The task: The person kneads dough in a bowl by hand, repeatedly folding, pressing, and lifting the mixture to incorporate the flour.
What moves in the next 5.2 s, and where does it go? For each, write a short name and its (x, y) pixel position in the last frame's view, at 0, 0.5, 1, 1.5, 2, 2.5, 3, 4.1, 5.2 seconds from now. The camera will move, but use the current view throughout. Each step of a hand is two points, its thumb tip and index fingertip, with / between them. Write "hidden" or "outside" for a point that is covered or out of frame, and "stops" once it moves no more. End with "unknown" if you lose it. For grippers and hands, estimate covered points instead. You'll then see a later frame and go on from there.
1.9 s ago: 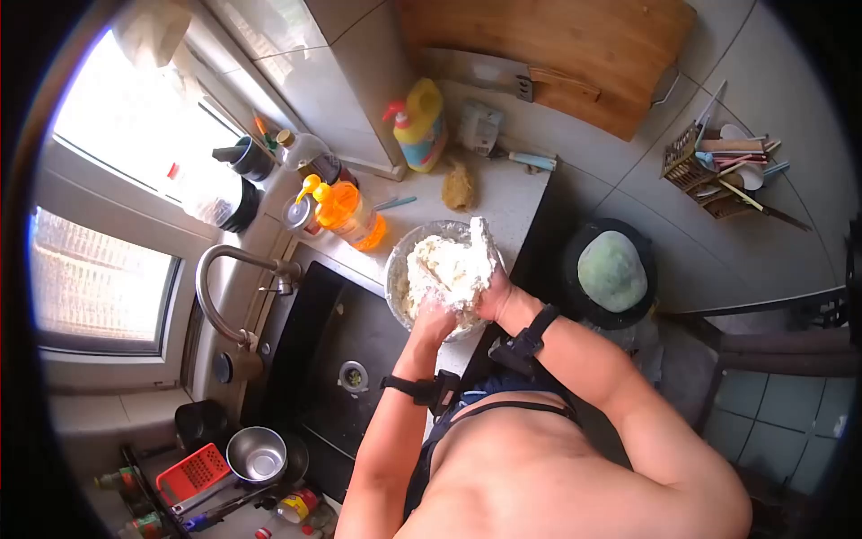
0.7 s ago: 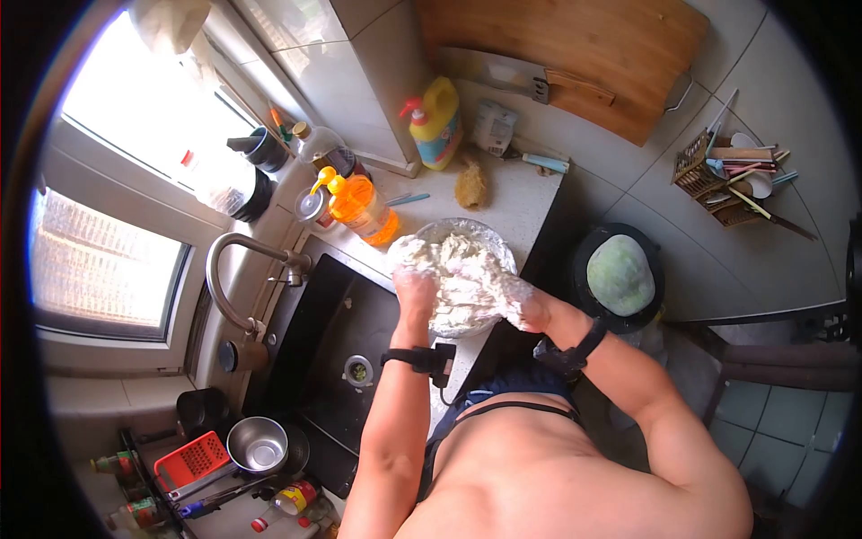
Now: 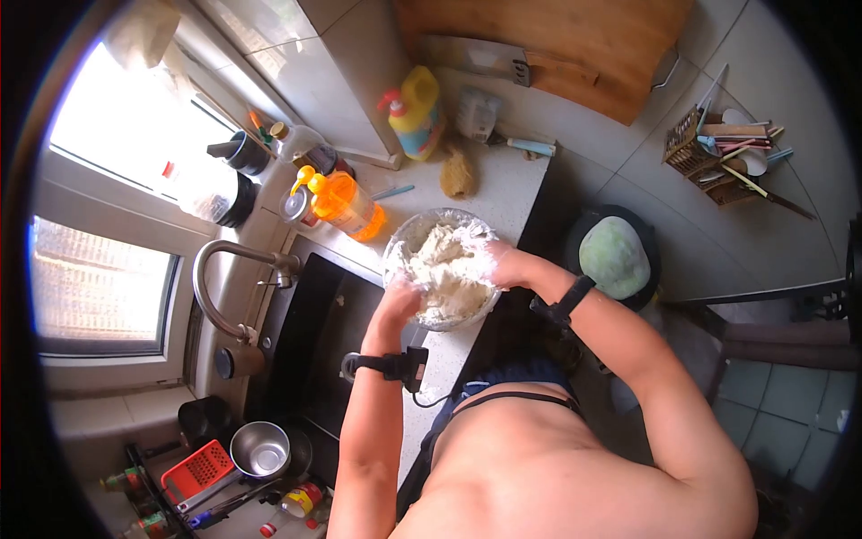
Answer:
left hand: (428, 281)/(432, 267) (444, 295)/(442, 266) (424, 269)/(440, 267) (409, 254)/(432, 250) (399, 263)/(425, 257) (425, 284)/(425, 272) (438, 309)/(433, 283) (436, 290)/(429, 284) (418, 299)/(421, 300)
right hand: (466, 280)/(453, 253) (460, 256)/(457, 263) (456, 256)/(443, 268) (454, 251)/(439, 265) (461, 249)/(443, 265) (453, 256)/(434, 272) (448, 272)/(437, 270) (470, 277)/(458, 271) (461, 261)/(456, 248)

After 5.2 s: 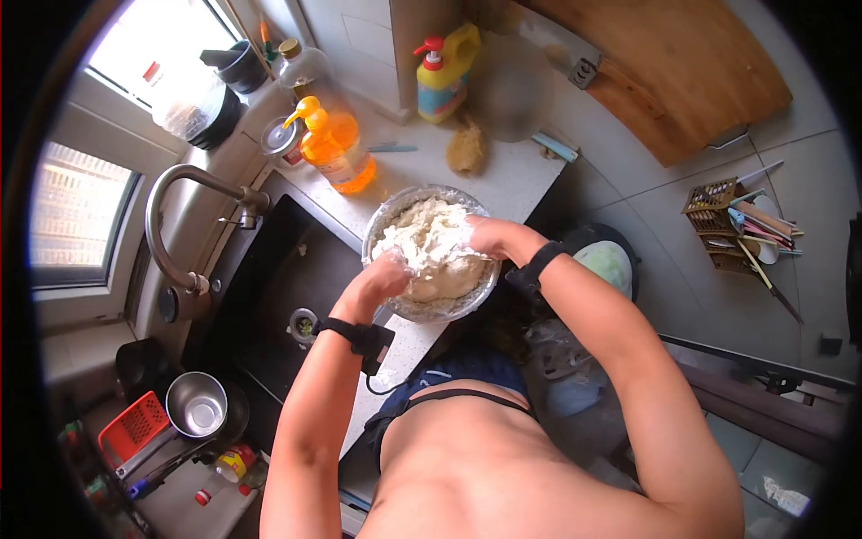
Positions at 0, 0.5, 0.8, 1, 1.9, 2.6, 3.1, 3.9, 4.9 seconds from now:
left hand: (398, 278)/(401, 279) (406, 295)/(399, 284) (408, 295)/(397, 274) (416, 273)/(405, 250) (416, 259)/(409, 259) (406, 246)/(405, 245) (412, 268)/(413, 258) (395, 280)/(393, 274) (412, 261)/(421, 252)
right hand: (456, 248)/(452, 231) (484, 279)/(480, 274) (486, 281)/(484, 279) (483, 263)/(479, 261) (446, 237)/(445, 237) (457, 237)/(451, 228) (458, 255)/(448, 234) (484, 248)/(488, 232) (450, 224)/(443, 214)

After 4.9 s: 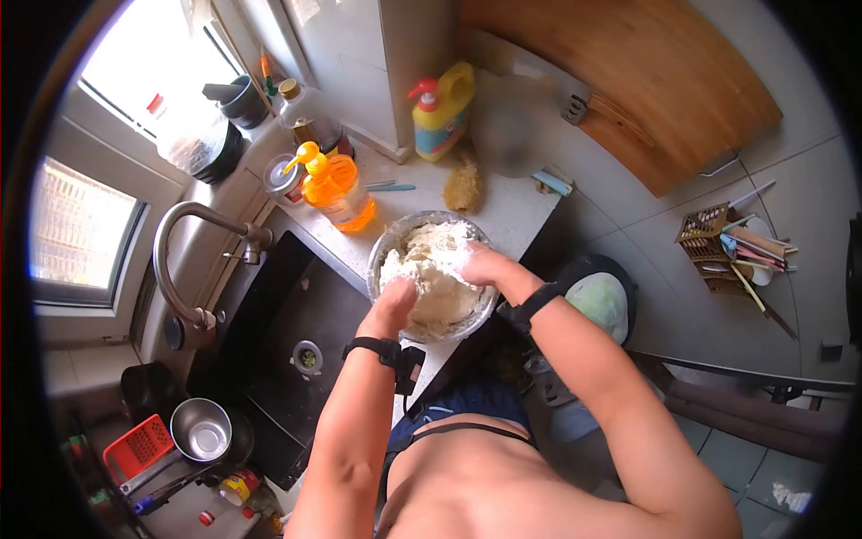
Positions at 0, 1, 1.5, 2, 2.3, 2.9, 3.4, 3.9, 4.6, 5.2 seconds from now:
white dough: (435, 274) (421, 276) (429, 276) (427, 274) (434, 279) (430, 276) (429, 281) (430, 290) (440, 293) (443, 296)
left hand: (411, 300)/(420, 291) (404, 249)/(424, 247) (412, 261)/(424, 255) (429, 276)/(418, 251) (425, 299)/(422, 280) (432, 308)/(429, 297) (411, 306)/(412, 305) (424, 328)/(421, 313) (445, 307)/(437, 290) (427, 292)/(425, 282)
right hand: (446, 265)/(440, 254) (435, 298)/(428, 282) (463, 305)/(468, 304) (459, 294)/(458, 288) (461, 288)/(452, 278) (455, 301)/(438, 279) (448, 305)/(441, 296) (442, 298)/(435, 288) (465, 301)/(446, 292) (455, 267)/(441, 276)

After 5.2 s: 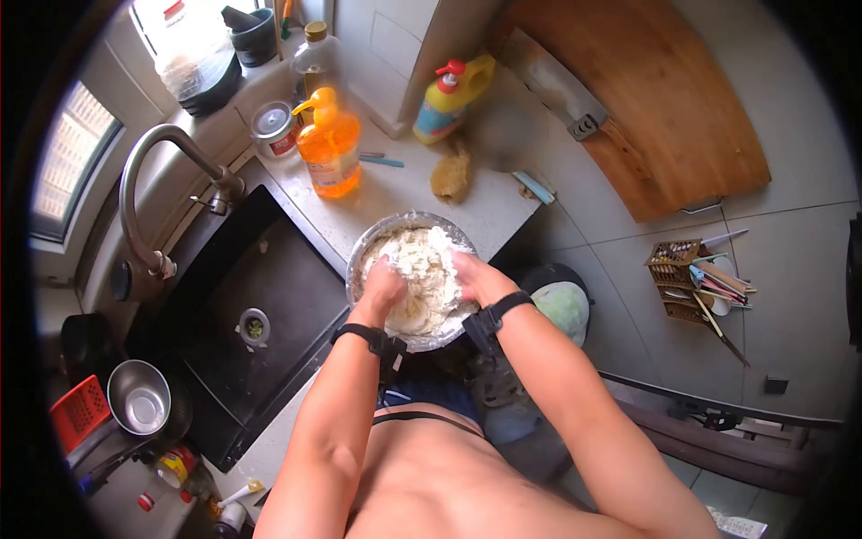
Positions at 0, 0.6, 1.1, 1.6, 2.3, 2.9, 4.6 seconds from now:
white dough: (419, 279) (404, 287) (401, 296) (399, 290) (409, 288) (420, 285) (418, 281)
left hand: (402, 272)/(400, 262) (403, 317)/(401, 313) (385, 342)/(388, 332) (389, 333)/(388, 325) (372, 303)/(381, 300) (410, 297)/(402, 301) (415, 241)/(427, 244)
right hand: (438, 252)/(420, 258) (412, 265)/(405, 270) (423, 263)/(419, 265) (409, 299)/(403, 283) (425, 344)/(421, 336) (419, 330)/(414, 323) (415, 317)/(414, 316)

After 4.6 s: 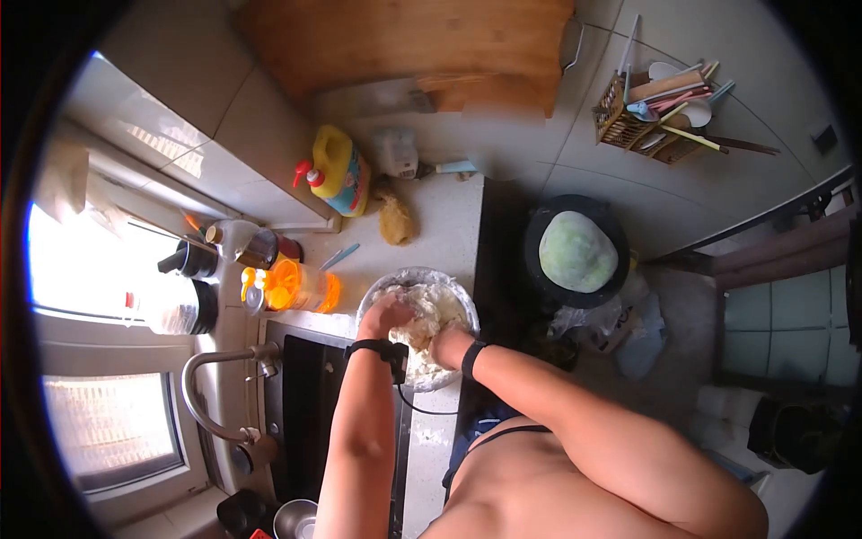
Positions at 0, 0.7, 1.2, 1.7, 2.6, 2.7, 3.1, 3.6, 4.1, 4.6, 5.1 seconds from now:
white dough: (423, 323) (412, 338) (414, 333) (405, 325) (408, 339) (406, 341) (416, 337) (416, 331) (411, 324) (393, 325) (401, 322)
metal mixing bowl: (419, 329) (419, 329) (419, 329) (419, 329) (413, 335) (411, 335) (415, 332) (415, 334) (409, 324) (376, 321) (376, 321)
left hand: (395, 299)/(409, 291) (422, 377)/(418, 363) (425, 364)/(423, 352) (428, 361)/(425, 345) (416, 373)/(413, 356) (413, 373)/(411, 356) (386, 332)/(404, 322) (396, 317)/(413, 311) (386, 321)/(392, 311) (403, 351)/(390, 333) (407, 349)/(409, 338)
right hand: (441, 351)/(443, 348) (453, 344)/(448, 345) (431, 322)/(426, 316) (392, 294)/(381, 308) (421, 318)/(409, 315) (417, 316)/(407, 317) (417, 309)/(413, 315) (403, 302)/(400, 315) (413, 301)/(411, 314) (412, 321)/(399, 315) (439, 317)/(437, 317)

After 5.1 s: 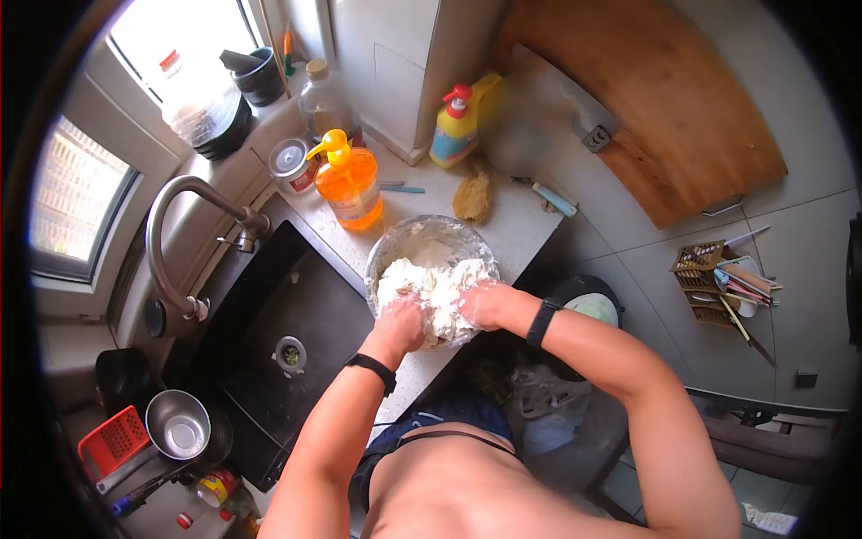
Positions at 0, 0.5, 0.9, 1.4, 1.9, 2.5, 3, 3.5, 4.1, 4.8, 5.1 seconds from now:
white dough: (432, 294) (431, 285) (433, 282) (438, 289) (431, 293) (430, 296) (442, 293) (444, 282) (425, 275) (420, 274) (423, 281)
left hand: (422, 322)/(426, 311) (422, 308)/(424, 299) (421, 303)/(424, 293) (416, 308)/(420, 299) (409, 277)/(426, 277) (410, 300)/(419, 276) (451, 334)/(464, 298) (443, 317)/(451, 268) (410, 269)/(425, 263) (406, 252)/(422, 256) (407, 254)/(426, 259)
right hand: (476, 314)/(469, 311) (458, 299)/(456, 299) (467, 301)/(466, 301) (475, 285)/(462, 275) (453, 283)/(442, 275) (466, 299)/(462, 294) (491, 297)/(484, 287) (490, 279)/(479, 263) (460, 279)/(455, 273) (414, 252)/(417, 255) (427, 257)/(418, 262)

